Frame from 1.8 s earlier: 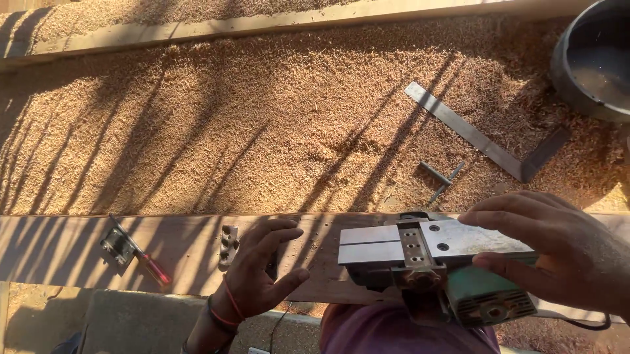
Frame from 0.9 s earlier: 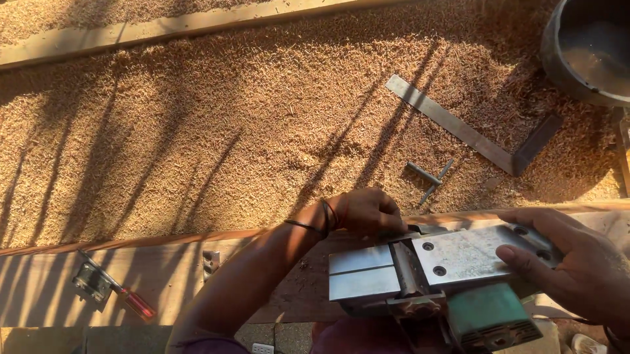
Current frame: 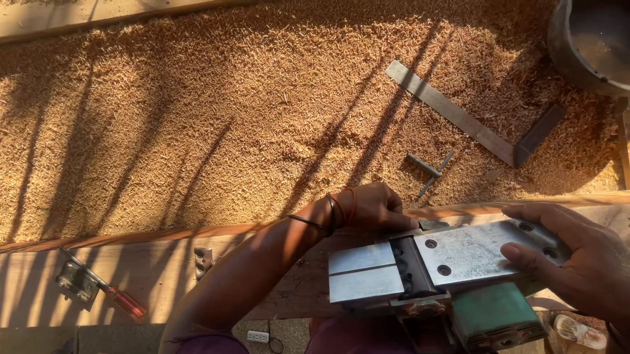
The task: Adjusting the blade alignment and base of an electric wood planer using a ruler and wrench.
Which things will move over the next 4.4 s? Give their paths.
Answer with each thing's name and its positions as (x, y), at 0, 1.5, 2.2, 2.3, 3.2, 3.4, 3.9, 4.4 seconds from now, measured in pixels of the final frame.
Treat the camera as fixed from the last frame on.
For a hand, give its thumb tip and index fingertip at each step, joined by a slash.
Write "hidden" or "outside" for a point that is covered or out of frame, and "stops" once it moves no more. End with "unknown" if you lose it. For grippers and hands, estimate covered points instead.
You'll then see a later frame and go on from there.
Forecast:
left hand: (412, 226)/(394, 228) (415, 225)/(387, 225) (409, 225)/(385, 222) (408, 225)/(384, 224) (393, 226)/(388, 228) (405, 225)/(383, 226) (401, 225)/(386, 227) (402, 225)/(381, 226)

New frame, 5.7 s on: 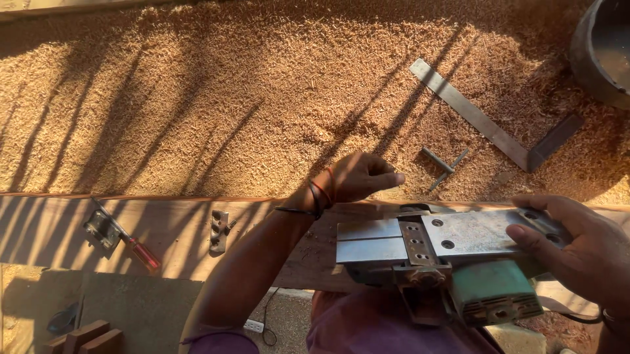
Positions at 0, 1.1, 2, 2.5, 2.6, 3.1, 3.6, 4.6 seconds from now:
green electric wood planer: (451, 256) (467, 245) (450, 253) (452, 252) (452, 252) (453, 257) (453, 260) (453, 267)
planer blade with slotted holder: hidden (274, 247) (421, 244) (424, 242) (425, 242) (426, 248) stops
left hand: (402, 184)/(382, 192) (268, 272)/(269, 219) (413, 288)/(374, 233) (415, 274)/(386, 230) (414, 272)/(387, 229) (415, 277)/(391, 234) (417, 282)/(399, 237) (425, 274)/(391, 245)
right hand: (512, 229)/(523, 205) (533, 218)/(540, 198) (497, 230)/(510, 215) (504, 230)/(514, 212) (504, 231)/(516, 211) (507, 236)/(515, 210) (505, 239)/(513, 213) (500, 246)/(513, 224)

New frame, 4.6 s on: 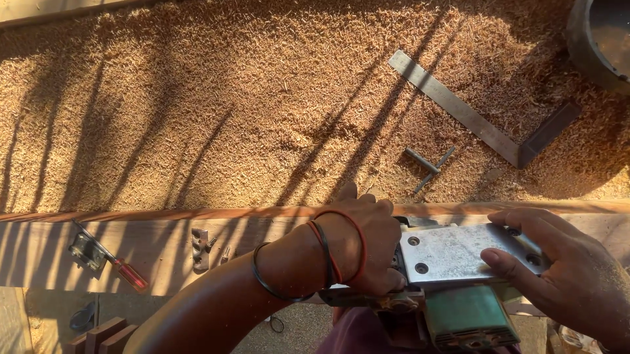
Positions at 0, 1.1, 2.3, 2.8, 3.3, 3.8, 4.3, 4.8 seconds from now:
green electric wood planer: (435, 269) (437, 273) (430, 267) (417, 262) (410, 256) (410, 255) (407, 252) (418, 260)
planer blade with slotted holder: (399, 260) (396, 258) (383, 257) (379, 258) (382, 260) (382, 261) (380, 257) (389, 269)
left hand: (396, 289)/(365, 255) (398, 287)/(365, 261) (387, 282)/(365, 258) (375, 279)/(371, 259) (368, 275)/(373, 258) (372, 276)/(376, 258) (366, 267)/(373, 237) (372, 284)/(375, 282)
right hand: (483, 250)/(500, 223) (491, 260)/(502, 224) (458, 267)/(451, 227) (434, 282)/(416, 253) (420, 301)/(396, 273) (412, 298)/(393, 278) (416, 296)/(396, 276) (429, 307)/(409, 290)

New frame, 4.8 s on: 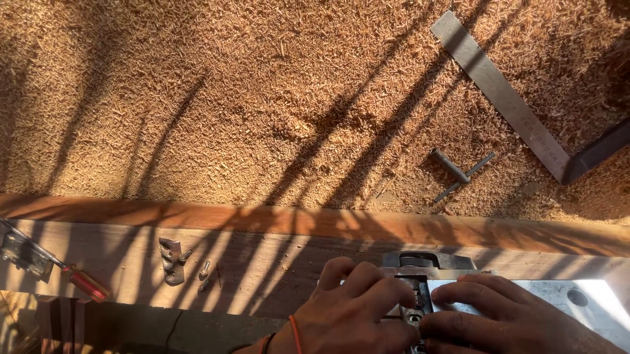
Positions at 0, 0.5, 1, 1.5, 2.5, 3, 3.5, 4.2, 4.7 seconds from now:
green electric wood planer: (455, 310) (457, 308) (458, 317) (446, 309) (449, 323) hidden hidden (447, 317) (447, 323)
planer blade with slotted holder: (416, 315) (419, 311) (420, 317) (421, 304) (420, 335) hidden hidden (421, 331) (420, 338)
left hand: (402, 348)/(405, 342) (402, 340)/(411, 338) (395, 353)/(408, 322) (195, 312)/(160, 286) (208, 312)/(186, 288) (246, 263)/(230, 234) (251, 265)/(231, 238) outside outside
right hand: outside/(435, 334) outside/(452, 340) outside/(441, 339) outside/(441, 328) outside unknown

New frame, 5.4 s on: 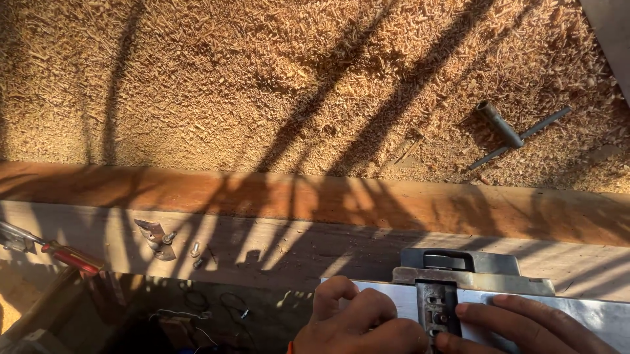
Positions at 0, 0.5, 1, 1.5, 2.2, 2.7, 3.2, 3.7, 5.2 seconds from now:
green electric wood planer: (471, 307) (471, 305) (475, 313) (466, 326) (486, 290) (526, 347) (549, 345) (534, 319) outside
planer blade with slotted holder: (438, 319) (438, 317) (439, 320) (448, 319) (467, 262) (477, 307) (485, 301) hidden hidden
curved three-hole blade clamp plate: (156, 240) (156, 240) (156, 240) (156, 240) (160, 241) (173, 227) outside (463, 323) (471, 343)
left hand: (416, 349)/(412, 347) (418, 349)/(412, 346) outside outside (180, 256)/(144, 226) (187, 240)/(169, 195) outside/(366, 322) outside/(455, 269) outside/(441, 283)
right hand: outside/(447, 337) outside/(448, 337) outside/(451, 330) (472, 346)/(484, 316) (490, 311)/(503, 285) outside/(485, 313) outside/(499, 338) outside/(485, 328) outside/(569, 266)

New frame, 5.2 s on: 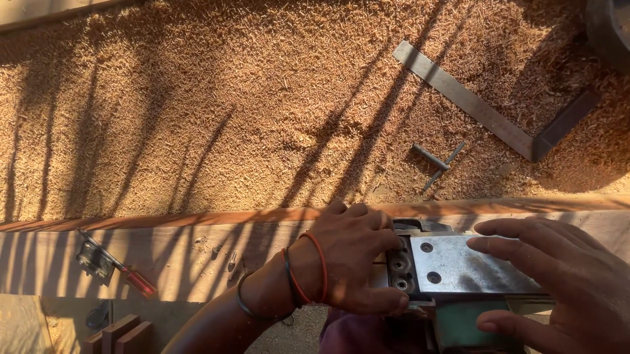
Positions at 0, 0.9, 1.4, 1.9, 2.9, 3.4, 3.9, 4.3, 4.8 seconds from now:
green electric wood planer: (451, 277) (427, 269) (430, 239) (436, 257) (433, 278) stops
curved three-hole blade clamp plate: (400, 265) (389, 269) (393, 245) (388, 256) (398, 277) stops
small silver bolt: (232, 261) (232, 261) (229, 230) (261, 242) hidden hidden hidden hidden hidden
left hand: (398, 309)/(388, 250) (394, 303)/(389, 258) (406, 330)/(390, 286) outside/(391, 326) (387, 298)/(400, 276) (388, 300)/(402, 278) stops
right hand: (494, 319)/(478, 244) (436, 283)/(420, 257) (243, 244)/(236, 240) (249, 251)/(240, 243) (458, 338)/(435, 325) (452, 338)/(432, 328) (453, 333)/(428, 323) (449, 334)/(427, 321) (449, 339)/(424, 324)

